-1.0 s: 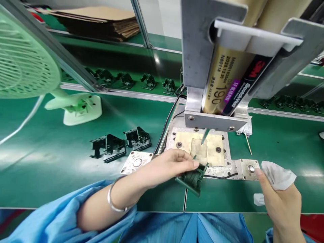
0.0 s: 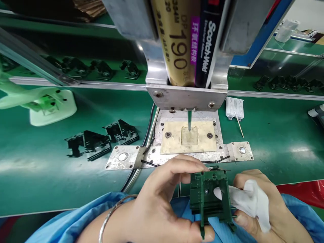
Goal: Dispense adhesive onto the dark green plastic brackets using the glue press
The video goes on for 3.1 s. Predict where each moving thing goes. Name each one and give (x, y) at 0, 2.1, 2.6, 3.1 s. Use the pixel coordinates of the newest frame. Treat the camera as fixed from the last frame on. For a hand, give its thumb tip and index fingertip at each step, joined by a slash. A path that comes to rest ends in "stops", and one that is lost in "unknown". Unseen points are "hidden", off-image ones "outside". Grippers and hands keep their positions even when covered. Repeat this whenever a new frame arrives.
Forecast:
white wiping cloth: (251, 201) (242, 73) (237, 99) (228, 152)
dark green plastic bracket: (211, 198) (239, 74) (242, 78) (242, 78)
right hand: (240, 214)/(236, 212) (235, 79)/(240, 77) unknown

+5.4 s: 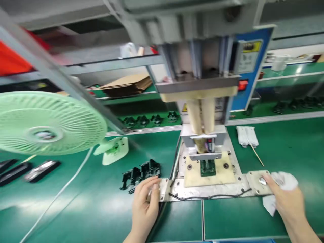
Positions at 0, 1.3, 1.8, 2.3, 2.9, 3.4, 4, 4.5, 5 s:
white wiping cloth: (282, 185) hidden outside outside outside hidden hidden outside outside
dark green plastic bracket: (208, 167) (208, 167) (208, 167) (208, 167) (208, 167) (208, 167) (205, 206) outside outside
left hand: (156, 185)/(160, 182) outside/(183, 238) outside (223, 232)/(227, 242) (227, 231)/(230, 238) (205, 181)/(199, 162) (208, 182)/(213, 180) (213, 241)/(235, 227) outside/(238, 236)

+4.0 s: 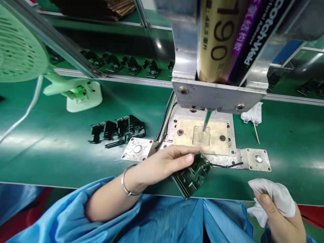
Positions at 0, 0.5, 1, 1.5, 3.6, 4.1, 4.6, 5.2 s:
white wiping cloth: hidden (279, 239) outside outside (262, 75) (253, 103) (235, 160) (290, 178)
dark green plastic bracket: (191, 175) outside outside outside (261, 79) (265, 79) stops
dark green plastic bracket: hidden hidden hidden hidden hidden hidden (214, 170) (201, 132)
left hand: (200, 155)/(204, 151) (200, 228)/(225, 205) outside/(223, 209) outside/(226, 219) unknown

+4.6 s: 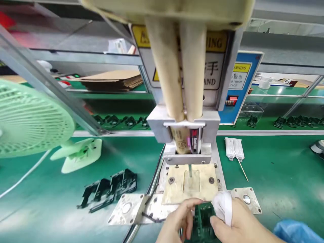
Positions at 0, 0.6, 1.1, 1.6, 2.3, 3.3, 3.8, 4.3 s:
white wiping cloth: (223, 206) (279, 219) (265, 208) outside outside outside (294, 210) (276, 203)
dark green plastic bracket: (204, 221) (191, 179) (192, 182) stops
right hand: (209, 214)/(216, 223) (258, 202)/(265, 217) (245, 191)/(252, 197) outside outside outside (273, 201)/(272, 207) (262, 193)/(266, 192)

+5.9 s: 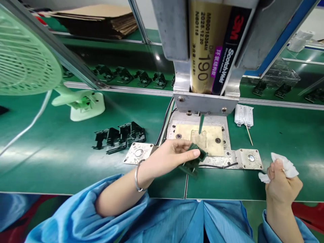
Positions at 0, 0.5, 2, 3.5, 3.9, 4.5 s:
white wiping cloth: (282, 167) outside hidden hidden (241, 143) (273, 172)
dark green plastic bracket: (192, 160) (211, 231) (209, 202) (256, 85) stops
dark green plastic bracket: hidden hidden hidden hidden (225, 153) (199, 136)
left hand: (202, 152)/(198, 151) outside/(211, 223) (207, 228)/(201, 189) unknown
right hand: (275, 159)/(274, 173) outside/(252, 223) unknown

